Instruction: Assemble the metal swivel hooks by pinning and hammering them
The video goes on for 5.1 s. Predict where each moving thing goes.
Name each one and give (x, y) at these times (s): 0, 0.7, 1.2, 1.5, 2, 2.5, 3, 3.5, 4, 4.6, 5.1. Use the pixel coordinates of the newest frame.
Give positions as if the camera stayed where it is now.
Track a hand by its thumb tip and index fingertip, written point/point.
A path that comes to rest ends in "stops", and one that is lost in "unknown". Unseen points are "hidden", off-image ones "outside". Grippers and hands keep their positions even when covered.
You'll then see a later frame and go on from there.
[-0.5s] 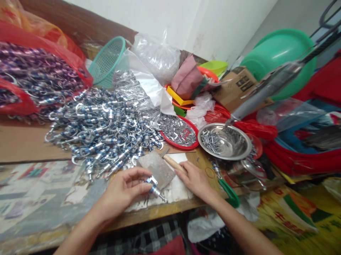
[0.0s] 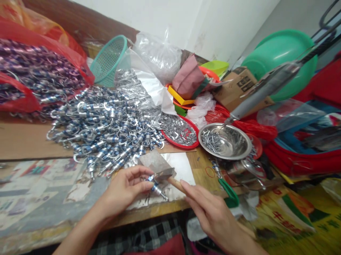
small wooden-handled hammer: (192, 193) (192, 190) (165, 174) (166, 174) (194, 187) (189, 169) (190, 175) stops
blue and silver swivel hook: (156, 188) (156, 188) (155, 187) (155, 187) (156, 187) (157, 187) (157, 179) (157, 180) (154, 179) (161, 183) (155, 186)
left hand: (155, 184)/(154, 176) (155, 184)/(151, 168) (154, 182)/(145, 156) (154, 182)/(145, 156) (155, 183)/(144, 155) (155, 183)/(153, 176) (152, 178)/(156, 178) (153, 181)/(154, 171) (152, 180)/(152, 163) (156, 183)/(159, 186) (156, 194)/(156, 176)
right hand: (191, 199)/(179, 182) (183, 191)/(179, 173) (154, 178)/(151, 165) (155, 176)/(151, 160) (196, 199)/(181, 179) (181, 170)/(178, 159) (178, 137)/(179, 133) (179, 138)/(176, 137) (162, 178)/(150, 173) (169, 196)/(159, 188) (162, 194)/(157, 189)

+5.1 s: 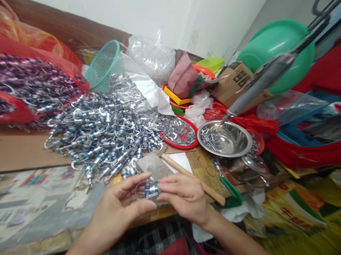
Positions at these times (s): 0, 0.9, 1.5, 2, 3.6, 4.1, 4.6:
blue and silver swivel hook: (151, 190) (150, 185) (151, 187) (151, 188) hidden outside outside
blue and silver swivel hook: hidden hidden hidden hidden hidden (120, 159) (147, 173)
left hand: (154, 198)/(154, 179) (151, 188)/(145, 162) stops
right hand: (159, 198)/(153, 193) (174, 147)/(171, 147) (161, 183)/(156, 188) (152, 173)/(146, 172) (181, 153)/(178, 150) (176, 137)/(174, 139) (169, 150)/(166, 150)

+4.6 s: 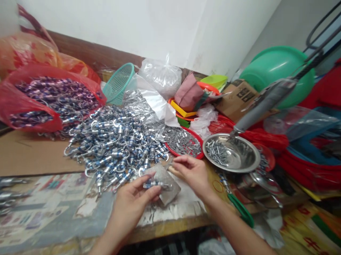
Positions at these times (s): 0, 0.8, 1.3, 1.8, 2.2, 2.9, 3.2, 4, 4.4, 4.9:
small wooden-handled hammer: (178, 174) (178, 174) (178, 174) (178, 174) (178, 174) (178, 174) (178, 174) (178, 174) (178, 174) (195, 184)
blue and silver swivel hook: (155, 184) (161, 199) (162, 201) (160, 205) (161, 201) (158, 200) (158, 201) (156, 196) (156, 195) (159, 202)
left hand: (162, 186)/(157, 175) (156, 199)/(159, 198) (154, 198)/(157, 201) (157, 196)/(159, 199) (159, 195)/(149, 174) (157, 192)/(148, 170) (158, 193)/(147, 168) (157, 193)/(151, 171) (156, 196)/(158, 191) (157, 197)/(157, 195)
right hand: (175, 161)/(173, 161) (161, 210)/(166, 196) (175, 215)/(162, 211) (170, 210)/(160, 208) (175, 172)/(171, 171) (186, 147)/(182, 146) (163, 193)/(161, 198) (164, 212)/(157, 213) (159, 211)/(153, 213) (184, 182)/(184, 177)

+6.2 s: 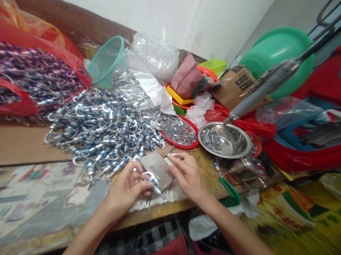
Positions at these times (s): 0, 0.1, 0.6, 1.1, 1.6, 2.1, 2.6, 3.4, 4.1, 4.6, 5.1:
small wooden-handled hammer: (189, 177) (167, 156) (167, 156) (167, 156) (167, 156) (167, 156) (167, 156) (167, 156) (196, 183) (194, 194) (193, 172)
blue and silver swivel hook: (155, 186) (155, 187) (155, 187) (155, 189) (156, 188) (156, 188) (155, 188) (155, 188) (155, 187) (156, 188) (159, 180)
left hand: (154, 182)/(141, 174) (154, 182)/(142, 174) (155, 182)/(142, 174) (154, 183)/(142, 175) (154, 183)/(143, 174) (155, 183)/(142, 174) (154, 183)/(143, 174) (154, 183)/(143, 173) (155, 182)/(143, 172) (155, 183)/(146, 170) (153, 181)/(157, 179)
right hand: (170, 169)/(166, 159) (162, 175)/(158, 168) (166, 172)/(158, 174) (162, 173)/(162, 178) (161, 178)/(157, 183) (161, 177)/(154, 178) (163, 186)/(155, 187) (150, 178)/(148, 179) (190, 186)/(183, 168) (189, 194)/(181, 174) (181, 140)/(177, 140)

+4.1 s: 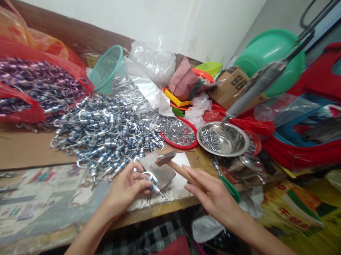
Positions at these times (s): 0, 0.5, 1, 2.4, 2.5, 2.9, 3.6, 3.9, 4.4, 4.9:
small wooden-handled hammer: (192, 179) (191, 191) (191, 171) stops
blue and silver swivel hook: (154, 186) (155, 187) (158, 179) (156, 186) (153, 185) (154, 179) (153, 184) stops
left hand: (154, 181)/(142, 172) (154, 181)/(146, 170) (152, 179)/(156, 178) (154, 184)/(156, 184) (155, 190)/(154, 180) (155, 180)/(148, 165) (155, 186)/(152, 162) (152, 186)/(157, 165) (153, 186)/(163, 171) (152, 187)/(158, 174)
right hand: (188, 183)/(181, 166) (188, 192)/(179, 173) (180, 140)/(176, 140) (165, 190)/(156, 188) (161, 192)/(154, 188) (176, 139)/(173, 138) (177, 146)/(171, 146) (162, 174)/(162, 180) (156, 170)/(158, 175) (156, 172)/(147, 174)

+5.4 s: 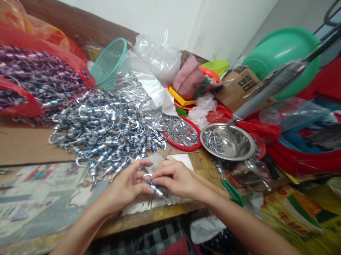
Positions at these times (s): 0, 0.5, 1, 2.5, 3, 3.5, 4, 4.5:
blue and silver swivel hook: (156, 190) (157, 190) (155, 186) (159, 183) (159, 182) (159, 183) (153, 185) (155, 188)
left hand: (155, 190)/(152, 165) (156, 189)/(152, 164) (157, 189)/(152, 164) (154, 183)/(159, 179) (156, 183)/(159, 172) (156, 180)/(158, 184) (161, 192)/(155, 176) (159, 186)/(151, 169)
right hand: (153, 181)/(149, 182) (147, 180)/(143, 179) (188, 176)/(186, 170) (181, 137)/(178, 133) (165, 178)/(159, 181) (171, 194)/(159, 191) (164, 180)/(159, 181) (182, 138)/(177, 135)

